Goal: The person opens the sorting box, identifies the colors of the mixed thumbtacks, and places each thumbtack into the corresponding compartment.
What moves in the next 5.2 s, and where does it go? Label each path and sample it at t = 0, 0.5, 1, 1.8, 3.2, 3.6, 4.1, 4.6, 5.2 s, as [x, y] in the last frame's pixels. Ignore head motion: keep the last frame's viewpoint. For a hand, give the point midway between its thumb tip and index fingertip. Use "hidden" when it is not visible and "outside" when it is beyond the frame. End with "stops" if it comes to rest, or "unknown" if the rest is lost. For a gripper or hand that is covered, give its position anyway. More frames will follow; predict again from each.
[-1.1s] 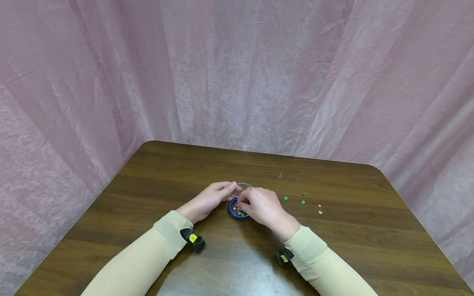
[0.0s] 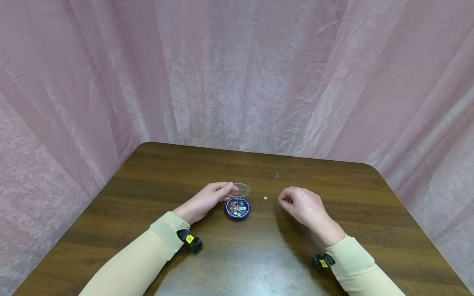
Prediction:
orange thumbtack: [316, 205] [316, 205] [316, 205] [316, 204] [287, 200] [271, 199] [253, 197] [242, 201] [236, 204]
right hand: [279, 202] [303, 202] [314, 202] [316, 204] [286, 199] [272, 198] [253, 197] [243, 200] [237, 203]

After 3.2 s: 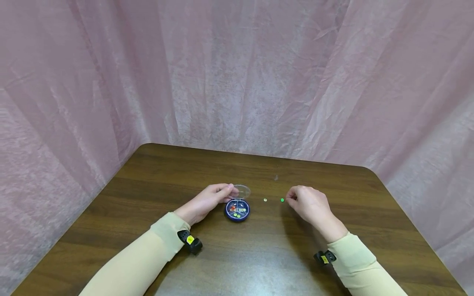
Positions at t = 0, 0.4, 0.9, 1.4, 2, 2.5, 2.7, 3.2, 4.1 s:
orange thumbtack: [287, 201] [271, 200] [254, 198] [242, 201] [237, 204] [233, 205] [233, 206] [233, 208] hidden
right hand: [286, 200] [272, 200] [253, 198] [243, 201] [237, 203] [234, 204] [234, 206] [234, 206] [246, 203]

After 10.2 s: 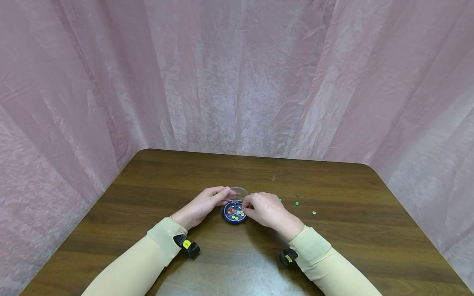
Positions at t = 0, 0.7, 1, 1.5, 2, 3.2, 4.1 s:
right hand: [243, 210] [244, 210] [254, 205] [271, 196] [277, 196] [280, 201] [280, 206]

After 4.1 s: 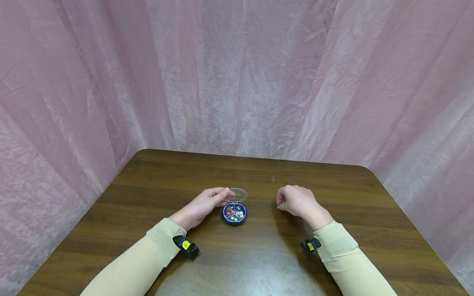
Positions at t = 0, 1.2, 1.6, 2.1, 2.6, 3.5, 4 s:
green thumbtack: [278, 206] [278, 207] [279, 207] [276, 206] [261, 209] [236, 214] [235, 215]
right hand: [280, 207] [282, 208] [281, 207] [279, 206] [263, 208] [237, 215] [237, 215]

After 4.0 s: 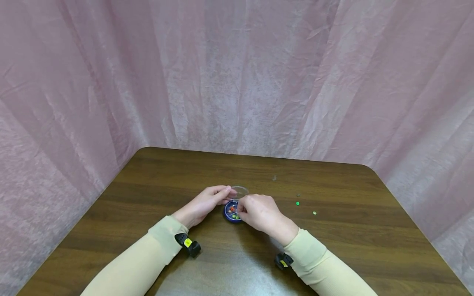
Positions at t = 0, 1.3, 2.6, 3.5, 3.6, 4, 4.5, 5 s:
right hand: [239, 213] [241, 213] [257, 201] [294, 188] [294, 189] [296, 193] stops

